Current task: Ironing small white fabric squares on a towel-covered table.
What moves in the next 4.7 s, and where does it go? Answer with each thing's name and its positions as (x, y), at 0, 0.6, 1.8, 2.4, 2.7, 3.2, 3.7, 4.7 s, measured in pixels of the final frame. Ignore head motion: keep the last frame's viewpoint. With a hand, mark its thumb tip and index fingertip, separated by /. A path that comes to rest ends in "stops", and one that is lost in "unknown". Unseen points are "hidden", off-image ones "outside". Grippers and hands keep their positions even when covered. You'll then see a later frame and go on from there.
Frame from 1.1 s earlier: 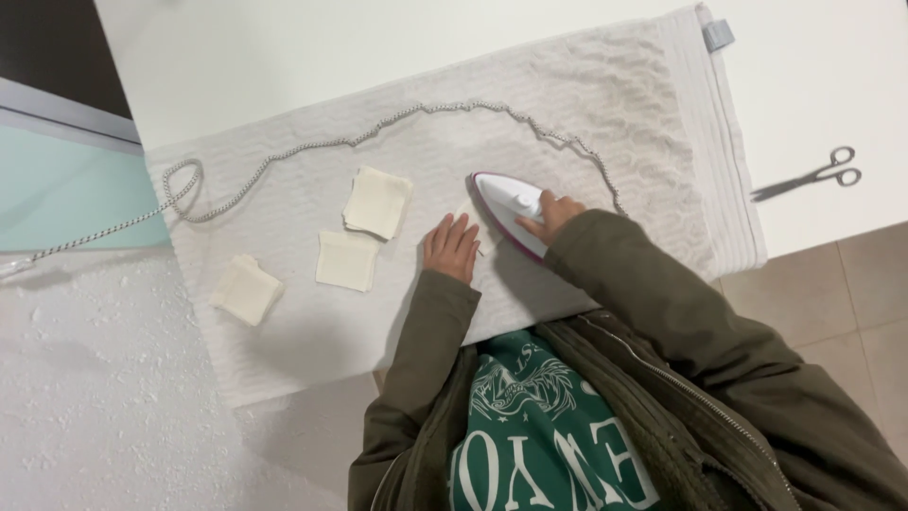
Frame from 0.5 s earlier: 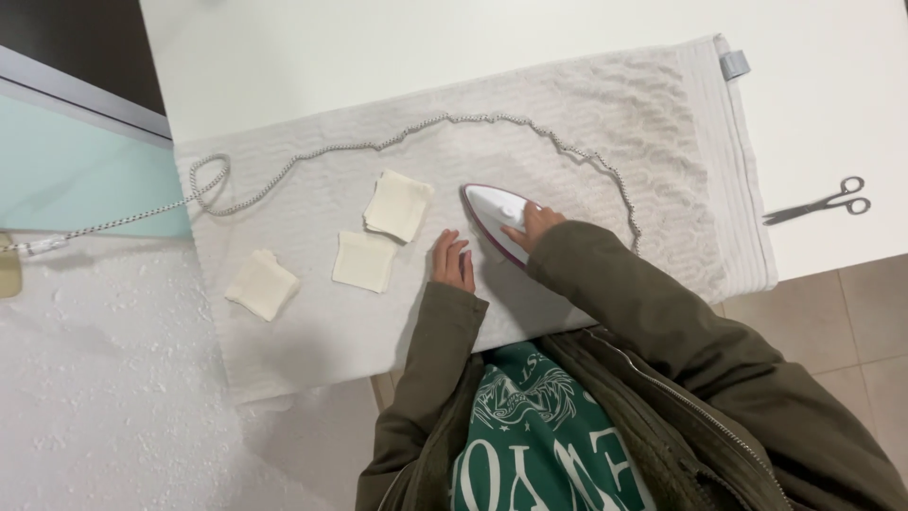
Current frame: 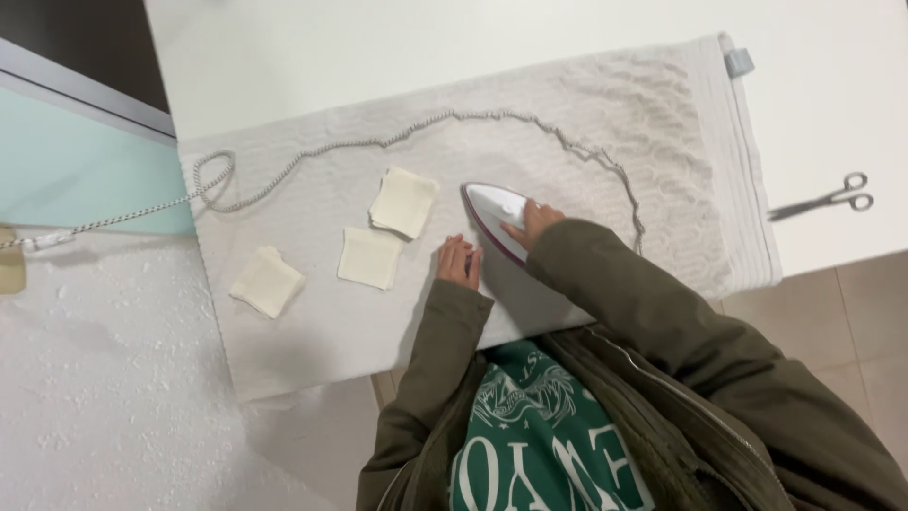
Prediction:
white and magenta iron: (502, 221) (533, 210) (564, 195) (572, 196) (578, 192) (580, 194) (576, 196) (572, 197)
white fabric square: hidden (498, 229) (442, 235) (363, 255) stops
left hand: (478, 252)/(470, 249) (484, 229)/(470, 215) (423, 242)/(428, 223) (346, 260)/(344, 241) (301, 278)/(291, 274) (278, 283)/(272, 276) (292, 283)/(281, 275) (273, 281)/(270, 280)
right hand: (502, 230)/(530, 219) (536, 214)/(567, 206) (563, 188)/(595, 179) (570, 189)/(604, 181) (574, 187)/(609, 178) (577, 186)/(610, 178) (573, 190)/(608, 178) (569, 188)/(603, 180)

